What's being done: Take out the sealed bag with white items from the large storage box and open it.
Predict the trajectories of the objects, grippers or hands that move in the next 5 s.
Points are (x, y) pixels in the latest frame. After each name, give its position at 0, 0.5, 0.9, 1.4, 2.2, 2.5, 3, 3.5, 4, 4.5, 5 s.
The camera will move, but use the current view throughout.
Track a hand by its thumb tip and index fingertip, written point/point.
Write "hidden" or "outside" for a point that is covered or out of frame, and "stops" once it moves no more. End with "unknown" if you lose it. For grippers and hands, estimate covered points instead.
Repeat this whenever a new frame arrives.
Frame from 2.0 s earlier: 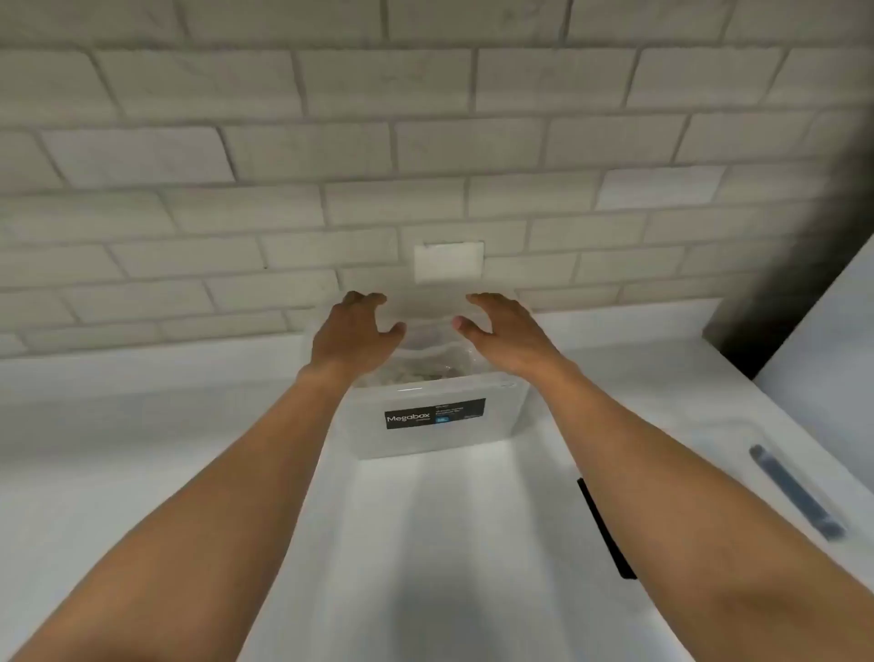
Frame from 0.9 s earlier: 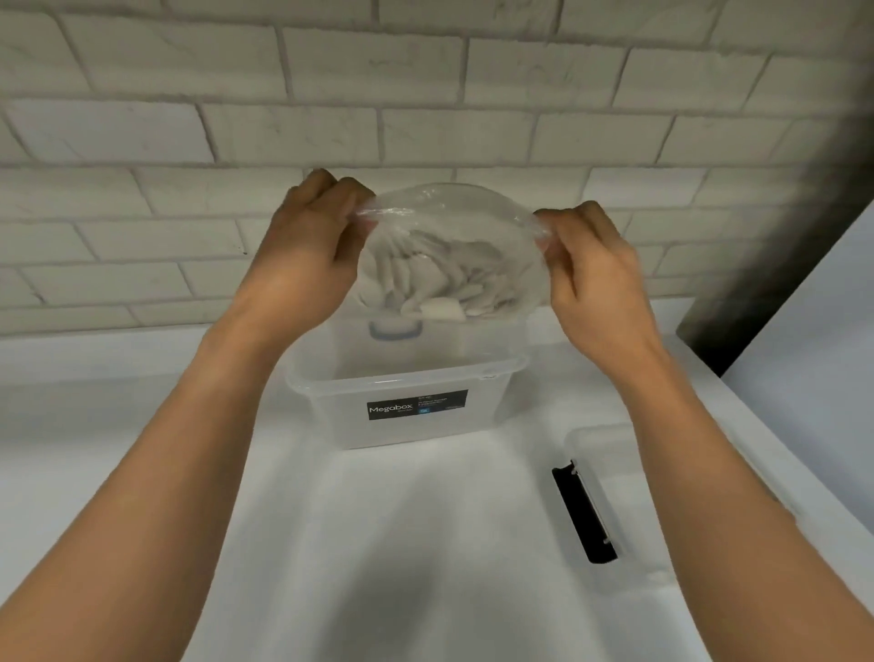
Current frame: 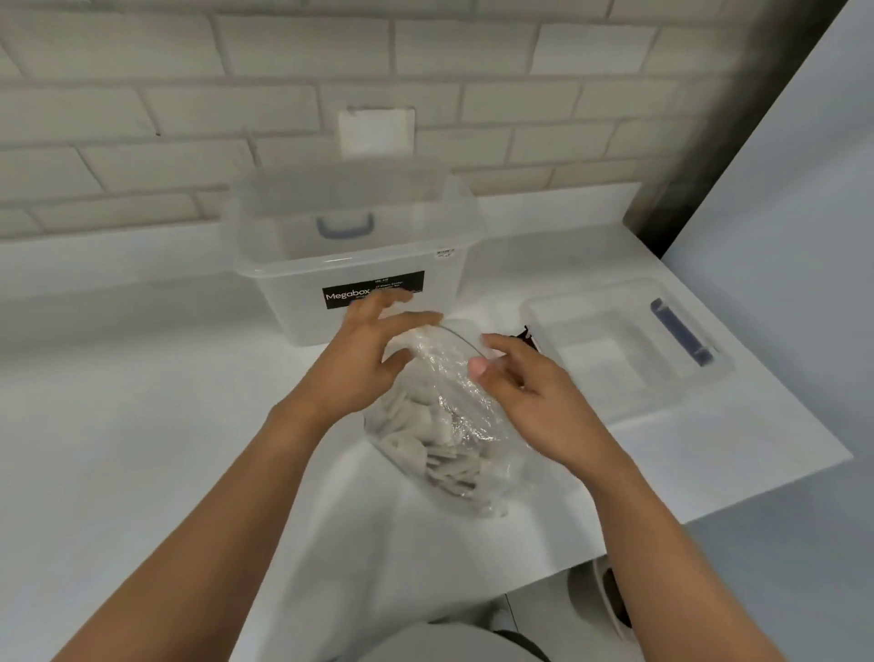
clear zip bag of white sachets: (444, 430) (436, 458) (448, 458) (471, 448) (509, 463) (474, 458) (465, 441) (472, 454) (488, 451) (495, 456) (469, 432)
left hand: (409, 353)/(436, 314) (454, 316)/(428, 349) (471, 353)/(462, 348) (496, 351)/(484, 347) (482, 321)/(491, 334) (465, 327)/(475, 339) (467, 312)/(477, 322) (482, 358)/(480, 349) (525, 395)/(504, 419) (480, 391)/(479, 406) (508, 414)/(492, 451)
right hand: (474, 359)/(475, 339) (451, 423)/(457, 403) (496, 306)/(485, 329) (492, 323)/(480, 330) (495, 321)/(493, 343) (493, 325)/(479, 340) (507, 308)/(498, 324) (489, 368)/(499, 386) (519, 348)/(512, 370) (560, 379)/(548, 392) (508, 409)/(503, 443)

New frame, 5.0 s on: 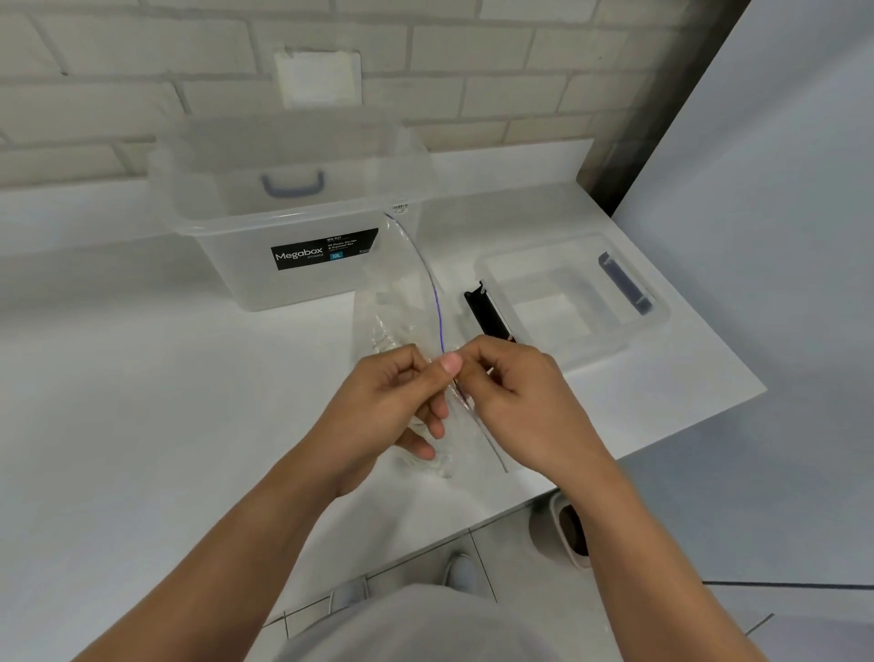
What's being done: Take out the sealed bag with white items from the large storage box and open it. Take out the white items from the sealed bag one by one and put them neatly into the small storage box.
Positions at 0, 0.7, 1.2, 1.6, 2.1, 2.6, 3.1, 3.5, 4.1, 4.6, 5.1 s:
clear zip bag of white sachets: (421, 375) (411, 356) (409, 384) (406, 349) (385, 397) (383, 381) (389, 323) (387, 395) (386, 378) (396, 382) (391, 362)
left hand: (458, 358)/(445, 396) (454, 378)/(426, 408) (348, 279)/(292, 308) (325, 207)/(328, 223) (316, 346)/(323, 336) (327, 355)/(359, 367) (343, 356)/(340, 253) (340, 370)/(331, 372) (347, 336)/(342, 338) (331, 388)/(365, 368) (305, 383)/(360, 305)
right hand: (459, 355)/(455, 387) (457, 366)/(461, 399) (476, 351)/(465, 356) (485, 279)/(473, 277) (461, 327)/(460, 309) (449, 377)/(420, 306) (476, 345)/(435, 249) (425, 369)/(436, 372) (423, 378)/(422, 370) (423, 371)/(427, 344) (427, 362)/(433, 315)

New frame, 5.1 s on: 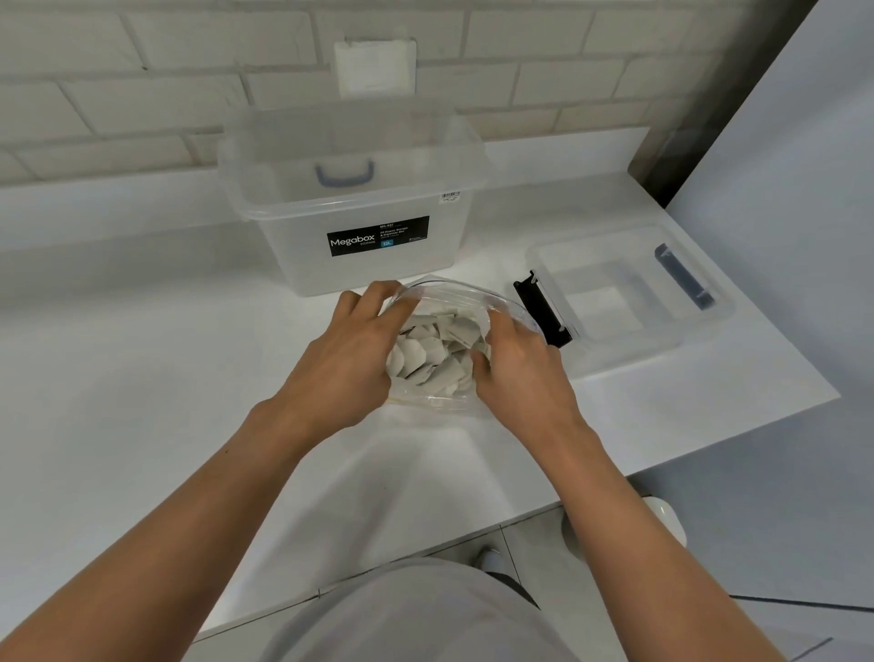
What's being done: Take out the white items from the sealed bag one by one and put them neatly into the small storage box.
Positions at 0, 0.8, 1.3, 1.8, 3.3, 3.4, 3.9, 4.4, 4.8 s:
clear zip bag of white sachets: (440, 349) (442, 353) (434, 356) (431, 360) (471, 356) stops
white sachet: hidden hidden hidden (417, 358) (501, 337) (564, 286) (562, 287) (544, 301) (548, 299)
left hand: (361, 365)/(415, 290) (398, 356)/(440, 314) (379, 352)/(409, 309) (378, 354)/(411, 308) (438, 324)/(441, 329) (438, 321)/(441, 324) (446, 315)/(448, 316) (447, 324)/(449, 324) (448, 325)/(450, 326)
right hand: (479, 349)/(485, 303) (474, 345)/(468, 344) (448, 352)/(440, 349) (438, 363)/(423, 353) (514, 329)/(518, 322) (577, 281)/(581, 276) (578, 283)/(573, 277) (562, 292)/(549, 291) (549, 287)/(562, 288)

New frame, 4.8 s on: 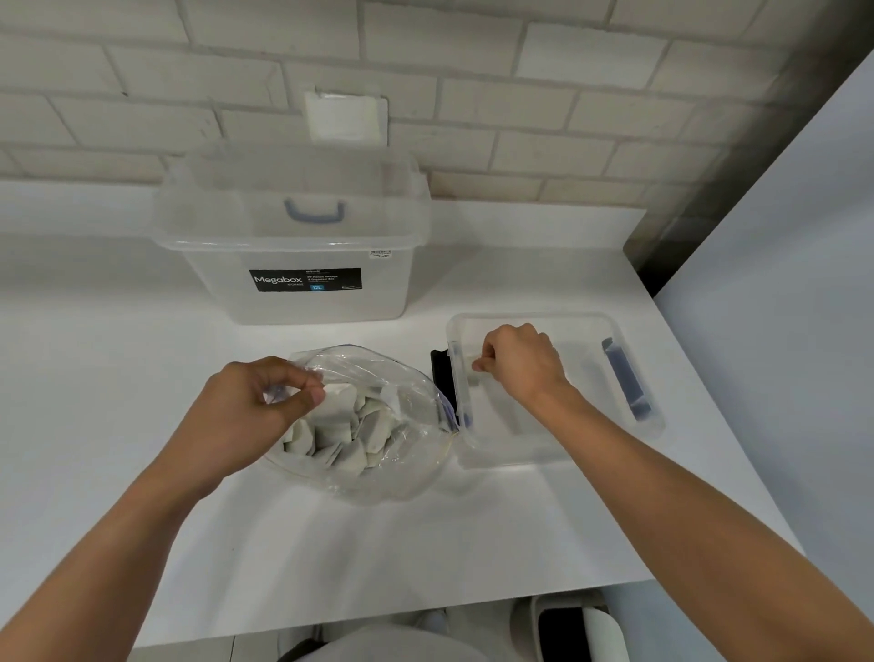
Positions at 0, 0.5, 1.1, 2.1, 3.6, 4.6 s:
clear zip bag of white sachets: (358, 426) (358, 426) (358, 426) (356, 405) (317, 450) (347, 415)
white sachet: (336, 401) (331, 394) (490, 315) hidden hidden hidden
white sachet: hidden hidden hidden hidden (315, 434) (478, 377)
left hand: (320, 389)/(321, 391) (319, 383)/(317, 384) (302, 383)/(320, 363) (297, 399)/(318, 350) (308, 425)/(314, 419) (306, 405)/(309, 378)
right hand: (480, 361)/(494, 365) (350, 390)/(343, 380) (520, 304)/(510, 300) (444, 334)/(448, 327) (318, 412)/(316, 400) (495, 375)/(478, 379)

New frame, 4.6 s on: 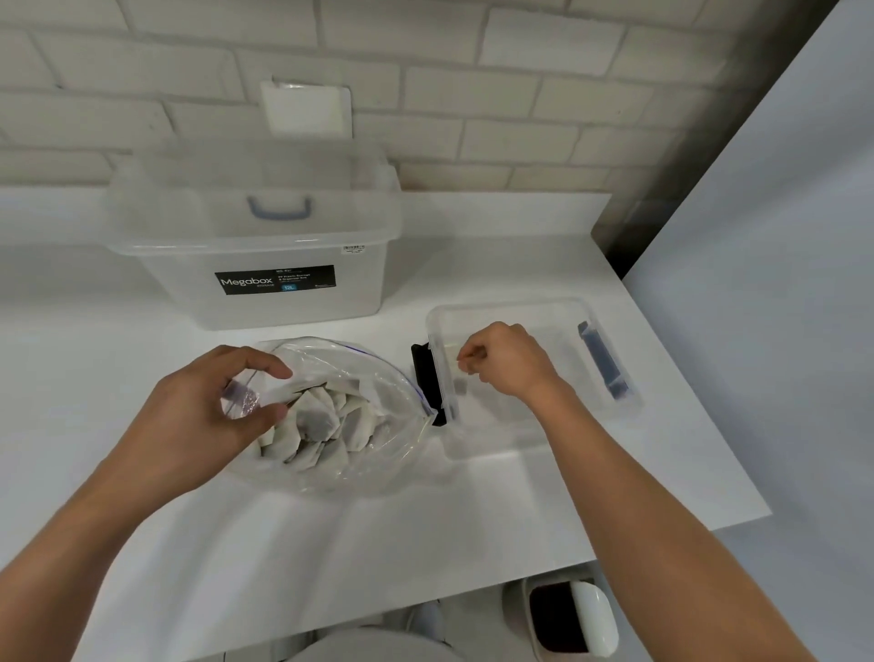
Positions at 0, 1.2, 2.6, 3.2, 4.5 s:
white sachet: hidden hidden (311, 434) (325, 436) (366, 415)
white sachet: hidden hidden (272, 423) (296, 409) (312, 409)
left hand: (288, 410)/(289, 381) (270, 401)/(296, 382) (263, 420)/(287, 392) (290, 404)/(295, 406) (297, 392)/(297, 390)
right hand: (477, 365)/(460, 370) (456, 328)/(461, 321) (333, 424)/(315, 413) (334, 416)/(316, 390) (367, 397)/(353, 386)

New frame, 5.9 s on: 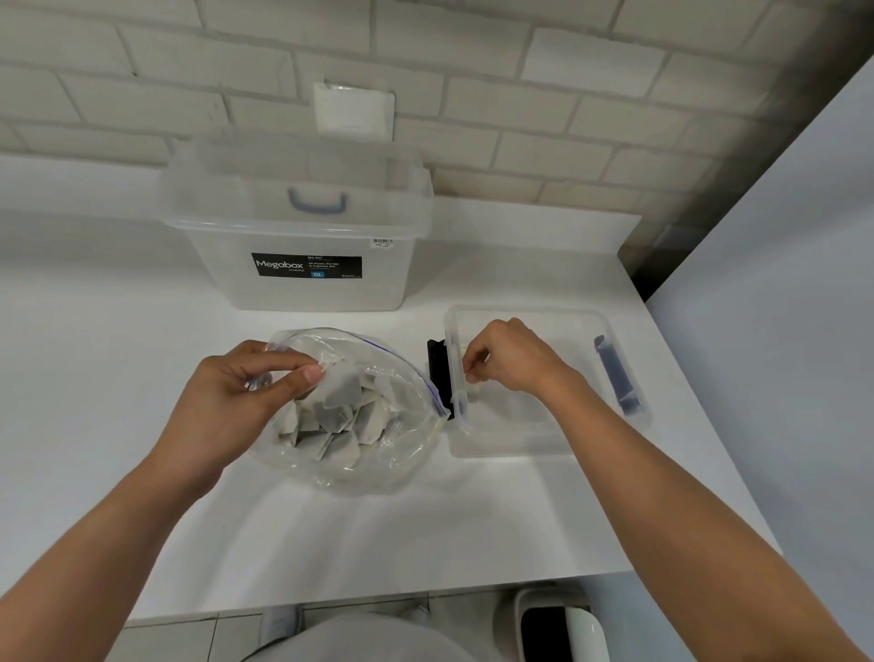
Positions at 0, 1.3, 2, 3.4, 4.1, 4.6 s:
clear zip bag of white sachets: (350, 412) (350, 412) (356, 399) (325, 433) stops
white sachet: (337, 386) (438, 329) (474, 387) hidden hidden hidden
left hand: (317, 368)/(319, 365) (324, 374)/(330, 347) (317, 374)/(335, 338) (297, 485)/(331, 402) (310, 420)/(328, 383) (329, 412)/(322, 409)
right hand: (477, 381)/(466, 376) (466, 311)/(459, 313) (490, 385)/(477, 386) (339, 453)/(352, 450) (363, 423)/(337, 404) (341, 397)/(344, 362)

